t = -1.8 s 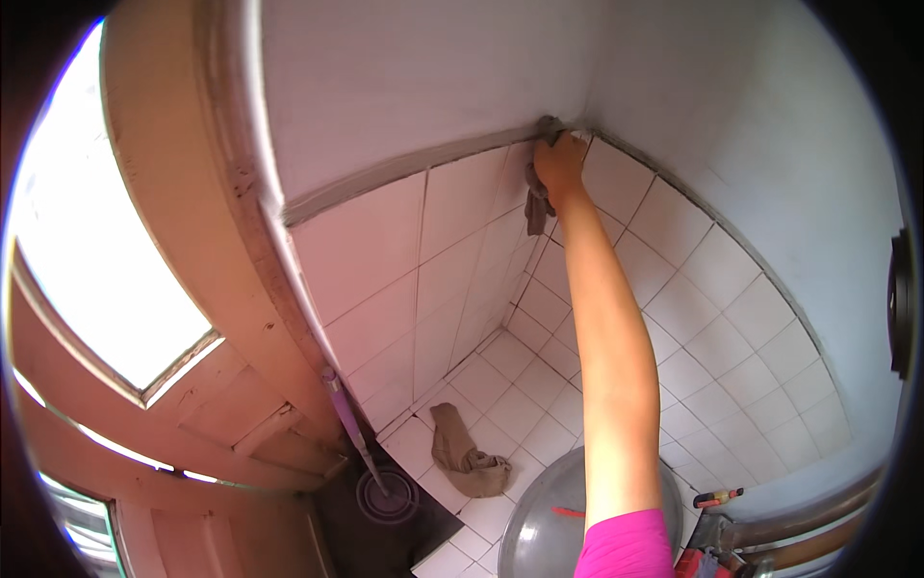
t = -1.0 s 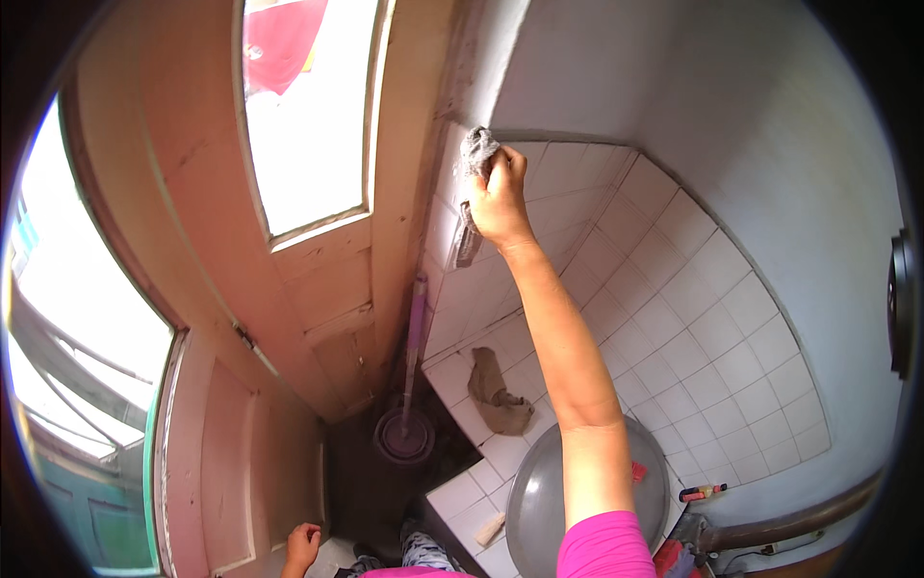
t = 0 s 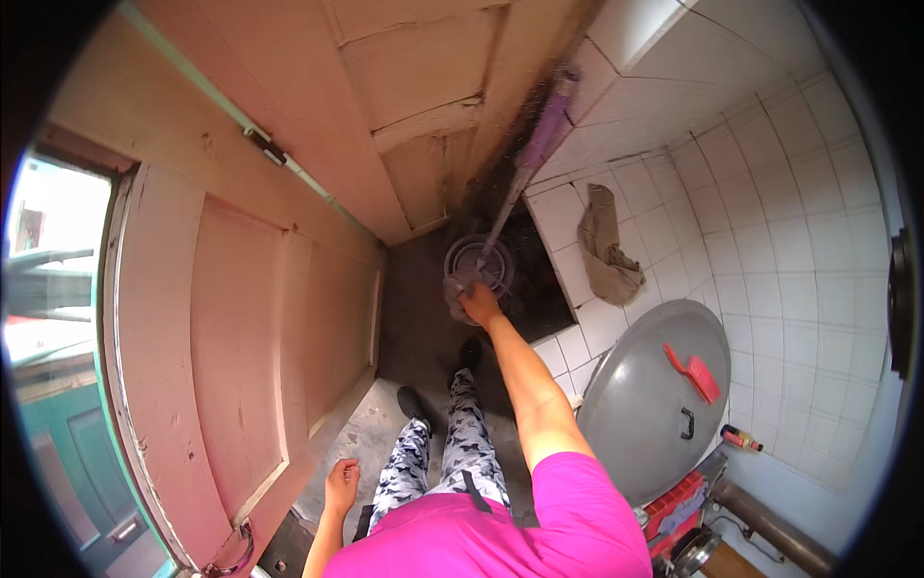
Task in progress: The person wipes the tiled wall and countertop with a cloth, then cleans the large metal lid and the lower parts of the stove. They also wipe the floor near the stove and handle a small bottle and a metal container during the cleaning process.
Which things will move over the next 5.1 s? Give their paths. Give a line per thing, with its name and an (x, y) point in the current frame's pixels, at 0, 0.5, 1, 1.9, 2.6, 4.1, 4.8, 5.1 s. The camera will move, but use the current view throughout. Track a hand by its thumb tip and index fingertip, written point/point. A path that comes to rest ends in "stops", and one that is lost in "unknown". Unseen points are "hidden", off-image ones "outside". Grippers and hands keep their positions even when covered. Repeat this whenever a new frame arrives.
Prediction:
grey cleaning cloth: (459, 293) (587, 229) (815, 82) hidden hidden (582, 44) (566, 132) (596, 152)
left hand: (359, 475)/(359, 469) (376, 410)/(371, 404) (340, 403)/(335, 401) (380, 388)/(376, 382) (369, 423)/(366, 416) (372, 439)/(367, 432) (431, 337)/(429, 320) (492, 244)/(495, 231)
right hand: (462, 289)/(467, 274) (612, 214)/(593, 206) (825, 79)/(827, 81) unknown

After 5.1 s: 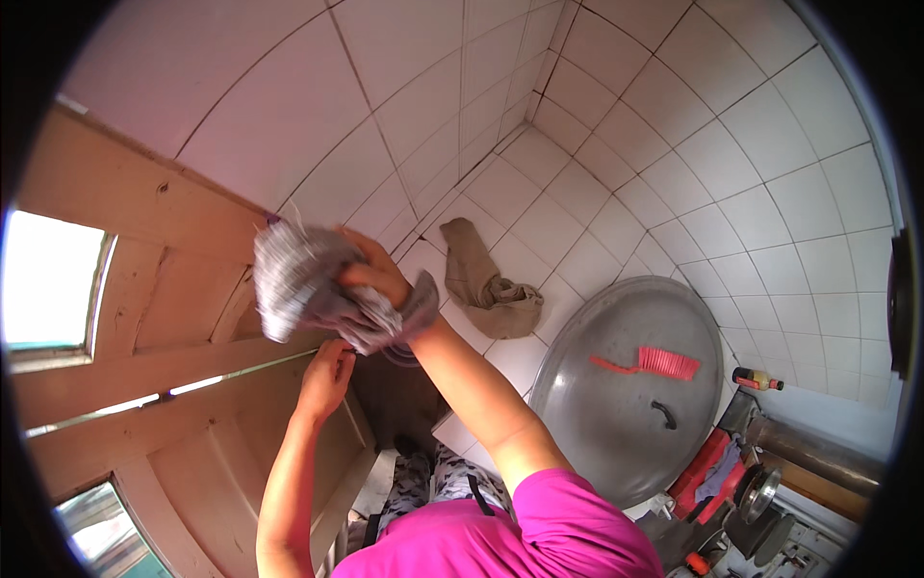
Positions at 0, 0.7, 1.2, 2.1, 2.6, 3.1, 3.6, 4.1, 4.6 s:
grey cleaning cloth: (325, 289) (604, 263) (648, 246) (528, 139) (526, 142) (527, 150) (485, 201) (511, 153) (528, 155)
left hand: (351, 359)/(351, 343) (440, 335)/(423, 303) (438, 345)/(421, 314) stops
right hand: (343, 282)/(309, 243) (623, 260)/(600, 240) (622, 226)/(648, 240) (517, 141)/(532, 125) (517, 142)/(531, 126) (524, 143)/(531, 124) (464, 213)/(457, 195) (495, 169)/(501, 155) (526, 154)/(534, 137)

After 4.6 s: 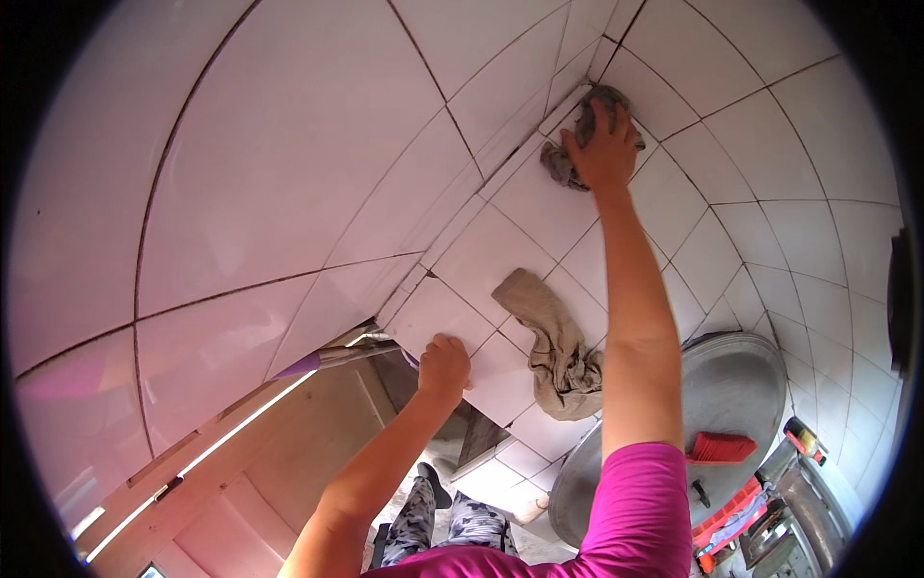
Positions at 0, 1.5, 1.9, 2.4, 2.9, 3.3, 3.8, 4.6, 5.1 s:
grey cleaning cloth: (586, 133) (462, 240) (411, 357) (414, 315) (377, 436) (371, 466) (317, 473) (406, 485) (417, 300)
purple-handled mop: (335, 357) (335, 357) (293, 367) (301, 352) stops
left hand: (463, 383)/(447, 352) (454, 375)/(447, 354) (353, 378)/(347, 345) (361, 385)/(351, 356) (376, 441)/(370, 435) (332, 454)/(336, 455) (258, 468)/(266, 455) (392, 483)/(397, 462) (362, 501)/(367, 493)
right hand: (583, 130)/(595, 105) (442, 263)/(440, 230) (394, 372)/(379, 364) (427, 308)/(414, 282) (380, 425)/(366, 413) (371, 442)/(379, 442) (378, 492)/(382, 486) (443, 463)/(455, 432) (413, 308)/(447, 266)

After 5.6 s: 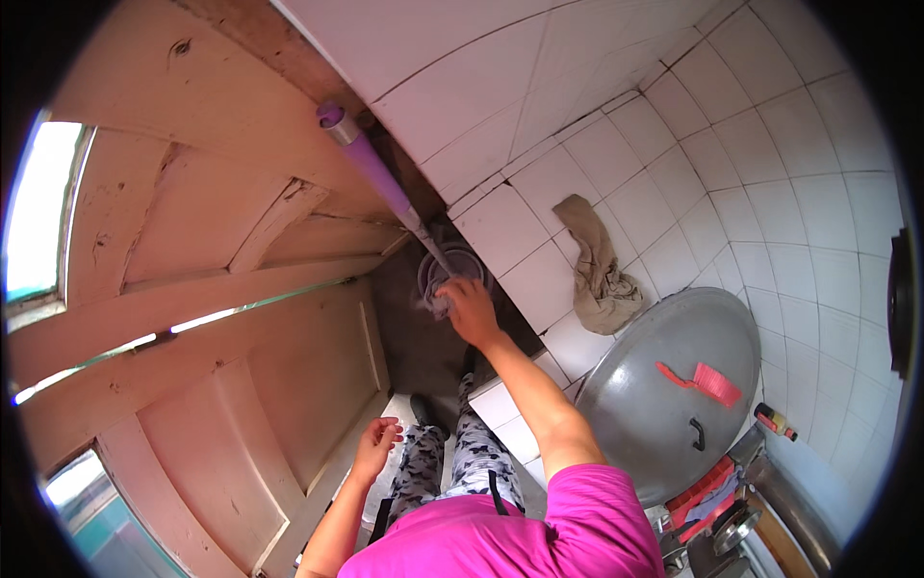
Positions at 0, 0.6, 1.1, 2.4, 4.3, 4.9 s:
grey cleaning cloth: (440, 293) (487, 276) (517, 322) (628, 109) (601, 123) (619, 113)
brown rag: (598, 272) (598, 272) (589, 247) (514, 260) stops
left hand: (393, 426)/(396, 421) (469, 366)/(468, 330) (600, 308)/(614, 285) (512, 292)/(497, 245) stops
right hand: (456, 302)/(444, 287) (499, 311)/(498, 292) (519, 355)/(524, 335) (612, 105)/(626, 91) (607, 127)/(615, 115) (631, 105)/(624, 104)

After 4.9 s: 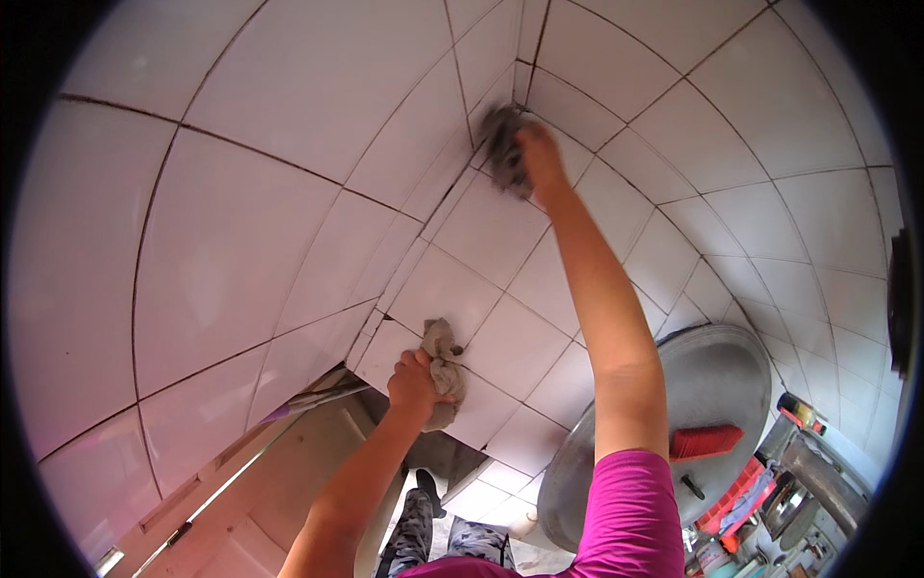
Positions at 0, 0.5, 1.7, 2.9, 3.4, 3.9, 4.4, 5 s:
grey cleaning cloth: (504, 149) (500, 144) (485, 193) (572, 138) (486, 202) (367, 405) (347, 380) (388, 319)
brown rag: (443, 373) (444, 368) (452, 366) (463, 357) (461, 353) (402, 502) (402, 514) (332, 459)
purple-handled mop: (310, 399) (310, 399) (310, 399) (310, 399) (310, 399) (310, 399) (310, 399) (276, 499)
left hand: (453, 401)/(420, 361) (453, 402)/(420, 363) (460, 397)/(424, 359) (465, 396)/(432, 358) (466, 387)/(433, 353) (407, 501)/(393, 481) (398, 513)/(396, 492) (322, 458)/(318, 444)
right hand: (513, 134)/(509, 131) (499, 137)/(515, 120) (469, 209)/(466, 192) (552, 145)/(570, 121) (473, 232)/(473, 204) (387, 406)/(363, 390) (358, 370)/(368, 344) (402, 336)/(386, 314)

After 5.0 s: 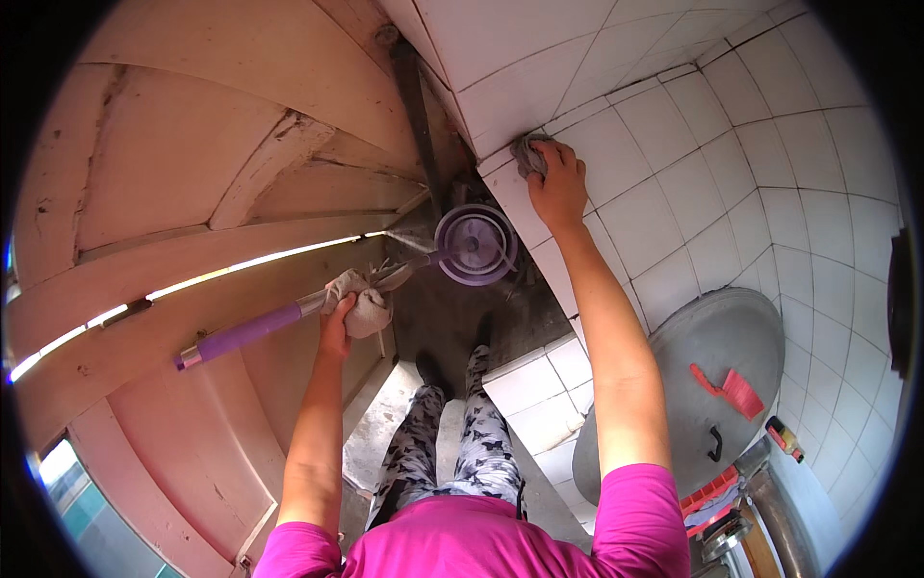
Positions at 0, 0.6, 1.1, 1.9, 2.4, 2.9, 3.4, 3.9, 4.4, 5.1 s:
grey cleaning cloth: (533, 153) (525, 295) (526, 189) (761, 266) (703, 134) (619, 146) (710, 129) (763, 267) (671, 258) (676, 245)
brown rag: (361, 302) (467, 212) (463, 269) (523, 189) (518, 198) (516, 202) (508, 205) (521, 200) (523, 188) (552, 188)
purple-handled mop: (296, 311) (411, 130) (455, 159) stops
left hand: (351, 296)/(349, 280) (466, 203)/(445, 173) (461, 260)/(458, 228) (524, 243)/(518, 198) (515, 249)/(511, 206) (510, 254)/(505, 209) (505, 252)/(501, 207) (514, 253)/(506, 205) (519, 237)/(509, 190) (491, 293)/(482, 270)
right hand: (537, 176)/(535, 147) (541, 305)/(526, 278) (527, 214)/(514, 191) (761, 269)/(774, 268) (685, 137)/(700, 129) (611, 169)/(601, 149) (713, 148)/(722, 132) (755, 268)/(769, 262) (659, 273)/(676, 254) (658, 258)/(673, 238)

